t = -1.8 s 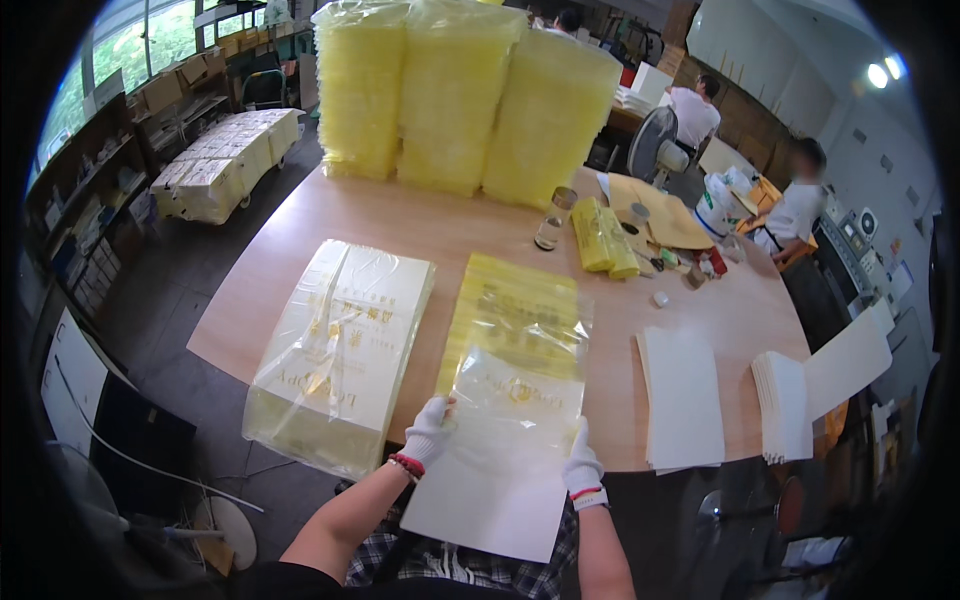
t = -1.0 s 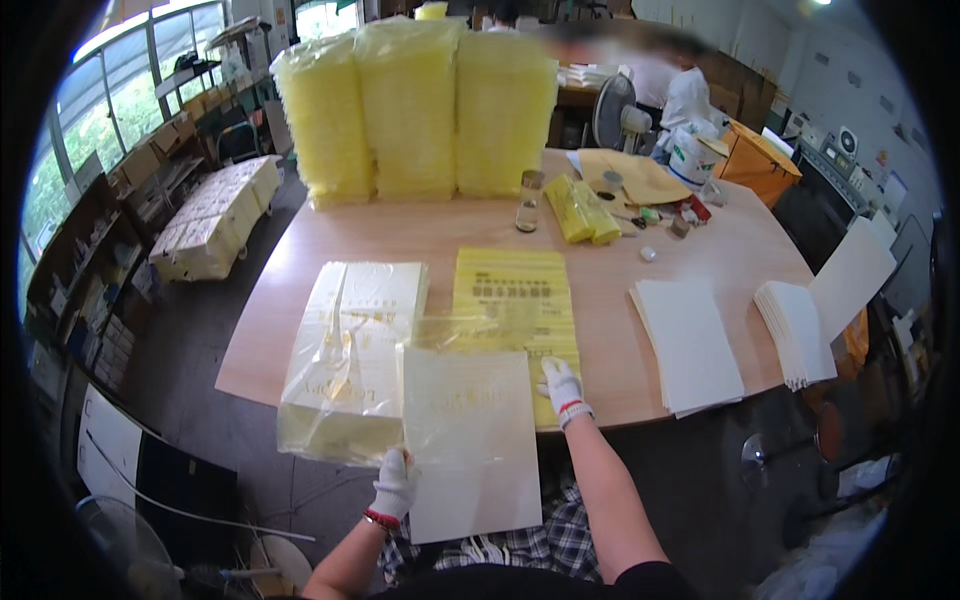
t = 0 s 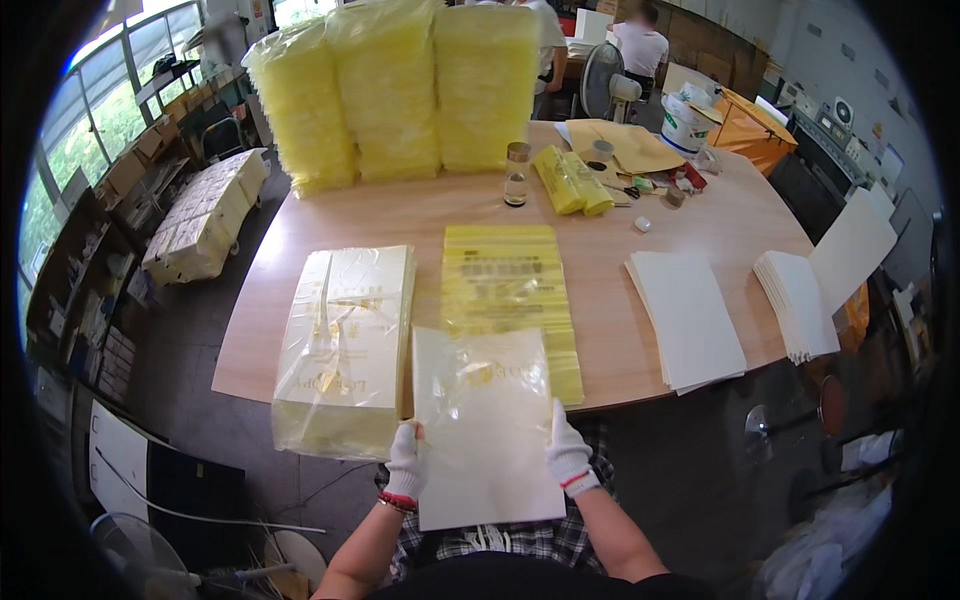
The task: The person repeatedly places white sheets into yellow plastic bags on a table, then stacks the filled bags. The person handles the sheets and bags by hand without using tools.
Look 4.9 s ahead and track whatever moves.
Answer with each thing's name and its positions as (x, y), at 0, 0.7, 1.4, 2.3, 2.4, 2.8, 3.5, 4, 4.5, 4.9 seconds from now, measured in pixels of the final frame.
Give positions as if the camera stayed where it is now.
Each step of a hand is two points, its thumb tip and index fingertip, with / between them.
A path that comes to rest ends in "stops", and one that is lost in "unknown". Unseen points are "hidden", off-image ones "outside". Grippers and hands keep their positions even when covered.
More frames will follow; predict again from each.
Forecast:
white paper sheets: (486, 427) (511, 406) (354, 303) (352, 336) (352, 335) (361, 336) (354, 334) (344, 331) stops
yellow printed plastic bag: (485, 360) (509, 423) (351, 330) (350, 356) (350, 356) (358, 356) (352, 353) (345, 353) stops
left hand: (421, 439)/(422, 429) (433, 508)/(439, 496) (299, 412)/(304, 411) (292, 358)/(287, 364) (287, 352)/(291, 361) (298, 325)/(295, 339) (296, 300)/(308, 321) (289, 386)/(299, 388) (284, 381)/(272, 381) (428, 483)/(432, 470)
right hand: (552, 438)/(563, 400) (574, 522)/(574, 501) (434, 425)/(425, 416) (385, 338)/(410, 328) (385, 337)/(406, 326) (406, 321)/(430, 311) (390, 298)/(416, 287) (373, 375)/(395, 355) (378, 396)/(392, 385) (520, 455)/(512, 448)

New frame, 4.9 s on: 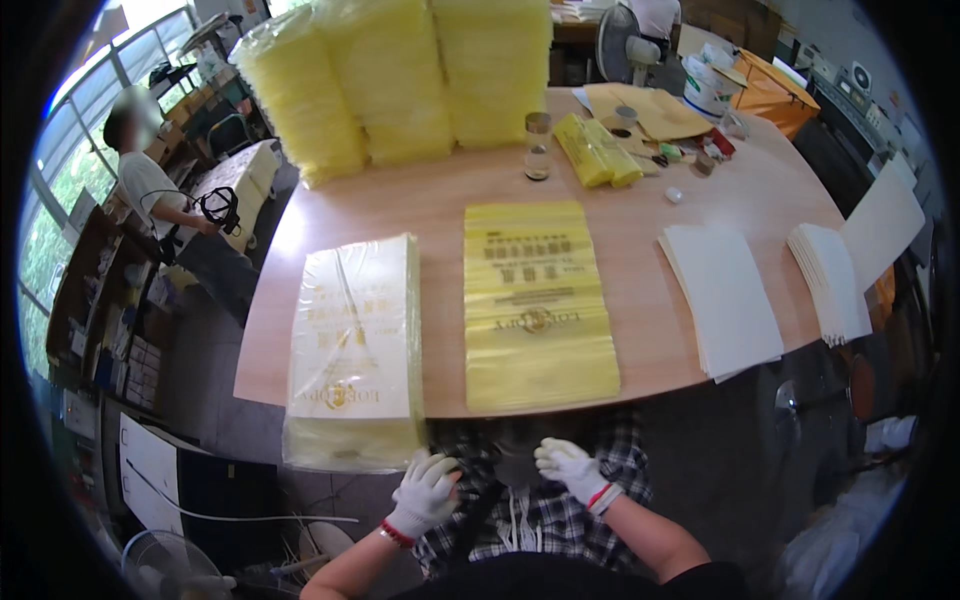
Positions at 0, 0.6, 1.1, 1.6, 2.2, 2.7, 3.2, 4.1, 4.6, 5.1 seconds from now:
white paper sheets: (725, 298) (725, 298) (725, 298) (725, 298) (728, 300) (736, 298) (648, 392) (608, 396) (546, 415) (542, 439)
yellow printed plastic bag: (535, 303) (537, 299) (534, 295) (539, 292) (543, 302) (543, 302) (543, 302) (571, 340) (545, 323) (545, 412)
left hand: (457, 483)/(460, 471) (543, 377)/(537, 371) (550, 358)/(547, 355) (546, 307)/(547, 296) (495, 407)/(494, 377) (614, 434)/(621, 425) (608, 432)/(607, 402) (640, 428)/(649, 403) (490, 380)/(487, 365) (479, 504)/(474, 492)
right hand: (551, 448)/(543, 440) (565, 451)/(557, 444) (562, 372)/(554, 368) (531, 347)/(545, 329) (697, 374)/(728, 333) (713, 350)/(718, 342) (668, 421)/(659, 413) (619, 428)/(627, 406) (619, 385)/(629, 343) (604, 504)/(625, 462)

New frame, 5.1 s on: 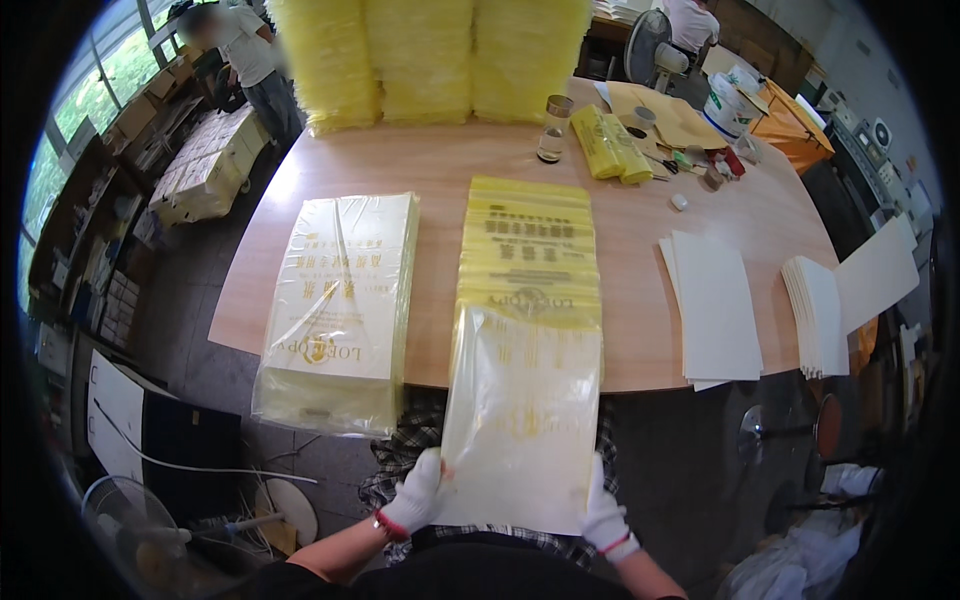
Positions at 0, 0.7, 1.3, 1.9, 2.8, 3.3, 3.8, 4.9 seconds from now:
white paper sheets: (521, 420) (533, 394) (336, 285) (343, 281) stops
yellow printed plastic bag: (523, 393) (537, 405) (336, 309) stops
white paper sheets: (715, 306) (715, 306) (715, 306) (715, 306) (715, 306) (715, 306) (710, 315) (656, 378)
yellow printed plastic bag: (528, 273) (528, 273) (528, 273) (523, 277) (534, 273) (545, 285) (545, 285) (529, 287)
left hand: (447, 479)/(444, 466) (485, 492)/(484, 492) (279, 398)/(280, 398) (535, 351)/(530, 342) (542, 285)/(547, 275) (511, 340)/(518, 302) (609, 407)/(612, 399) (555, 309)/(565, 298)
right hand: (572, 493)/(597, 454) (596, 469)/(584, 456) (391, 404)/(389, 406) (536, 437)/(529, 433) (524, 329)/(538, 318) (644, 377)/(664, 356) (676, 371)/(681, 367) (630, 459)/(642, 443)

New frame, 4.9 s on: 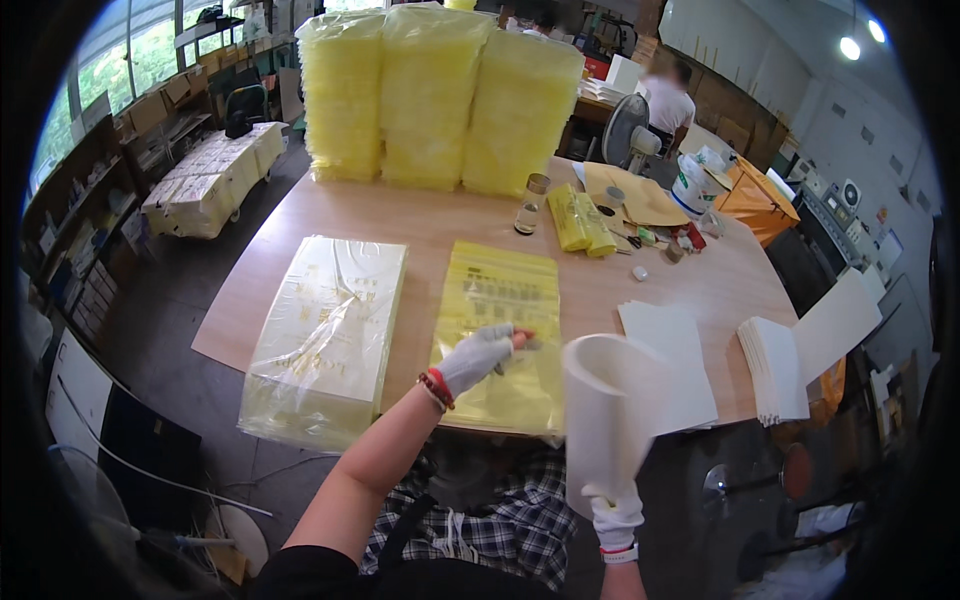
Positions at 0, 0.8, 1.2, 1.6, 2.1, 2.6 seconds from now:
white paper sheets: (612, 420) (488, 424) (484, 455) (489, 437) (476, 404) (331, 312)
yellow printed plastic bag: (501, 336) (500, 343) (491, 404) (485, 451) (480, 420) (327, 337)
left hand: (523, 353)/(532, 345) (438, 389)/(437, 372) (415, 487)/(411, 471) (406, 528)/(417, 518) (418, 495)/(416, 498) (252, 408)/(256, 405)
right hand: (589, 491)/(600, 476) (556, 413)/(569, 380) (543, 513)/(567, 473) (537, 553)/(543, 533) (516, 483)/(505, 469) (365, 431)/(362, 430)

